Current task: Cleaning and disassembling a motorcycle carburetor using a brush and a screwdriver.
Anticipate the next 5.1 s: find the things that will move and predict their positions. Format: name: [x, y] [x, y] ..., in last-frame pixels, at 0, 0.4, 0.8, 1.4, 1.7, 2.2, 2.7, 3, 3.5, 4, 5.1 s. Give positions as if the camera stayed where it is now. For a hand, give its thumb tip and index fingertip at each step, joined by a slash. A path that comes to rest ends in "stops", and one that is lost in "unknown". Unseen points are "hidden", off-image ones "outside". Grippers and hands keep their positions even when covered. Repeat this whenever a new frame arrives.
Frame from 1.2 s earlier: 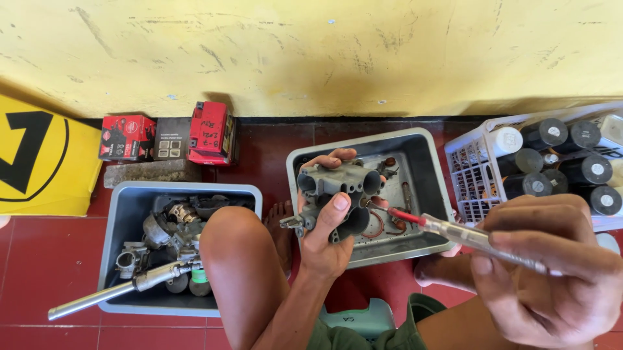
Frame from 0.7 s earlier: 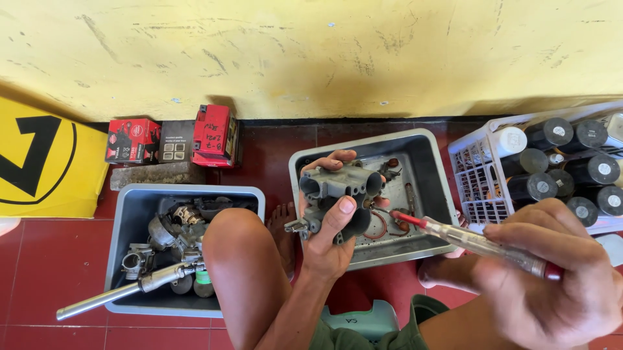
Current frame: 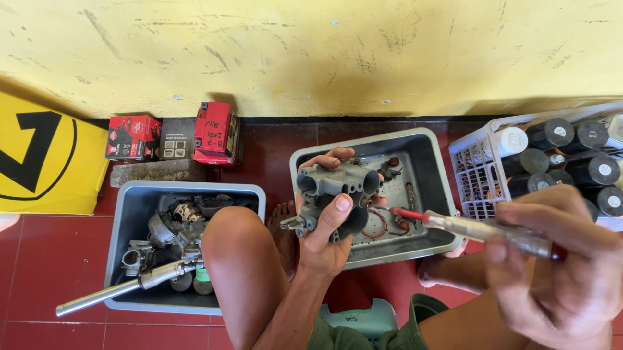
grey metal carburetor body: [336, 197] [338, 198] [340, 197] [342, 196] [340, 197] [343, 197] [355, 211] [352, 209] [339, 203] [376, 238] [340, 204]
clear-handled screwdriver with red shaft: [467, 228] [466, 228] [472, 227] [470, 226] [465, 226] [513, 226] [439, 278] [424, 276] [563, 259] [506, 214] [409, 285]
small brass jet tube: [365, 201] [367, 201] [369, 203] [371, 201] [370, 202] [371, 203] [376, 234] [377, 229] [459, 205] [423, 178] [348, 150]
left hand: [345, 202]/[337, 167] [346, 201]/[338, 166] [349, 201]/[342, 167] [351, 199]/[345, 167] [350, 198]/[344, 167] [349, 197]/[346, 166] [348, 226]/[361, 184] [355, 227]/[357, 181] [332, 213]/[340, 172] [345, 255]/[396, 191] [320, 205]/[357, 136]
right hand: [497, 246]/[514, 213] [487, 245]/[506, 213] [471, 247]/[510, 211] [480, 243]/[504, 211] [483, 241]/[497, 209] [538, 242]/[557, 212] [389, 256]/[407, 235] [380, 234]/[394, 228] [488, 214]/[503, 210] [453, 188]/[465, 189] [456, 325]/[431, 283]

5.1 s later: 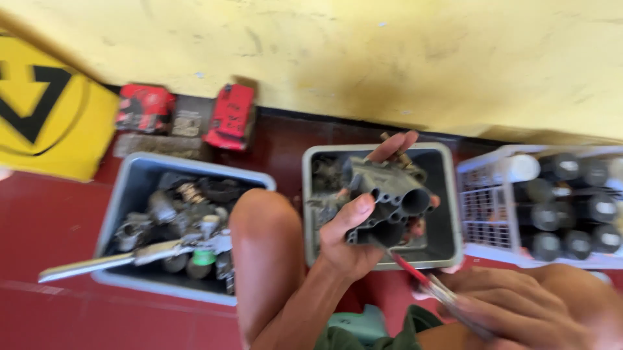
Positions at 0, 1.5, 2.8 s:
grey metal carburetor body: [382, 201] [390, 217] [394, 214]
clear-handled screwdriver with red shaft: [438, 290] [437, 254] [428, 264]
small brass jet tube: [397, 149] [384, 156] [401, 169]
left hand: [367, 199]/[403, 138] [426, 239]/[401, 158] [391, 199]/[405, 156]
right hand: [487, 333]/[461, 290] [447, 261]/[432, 289] [448, 284]/[443, 254]

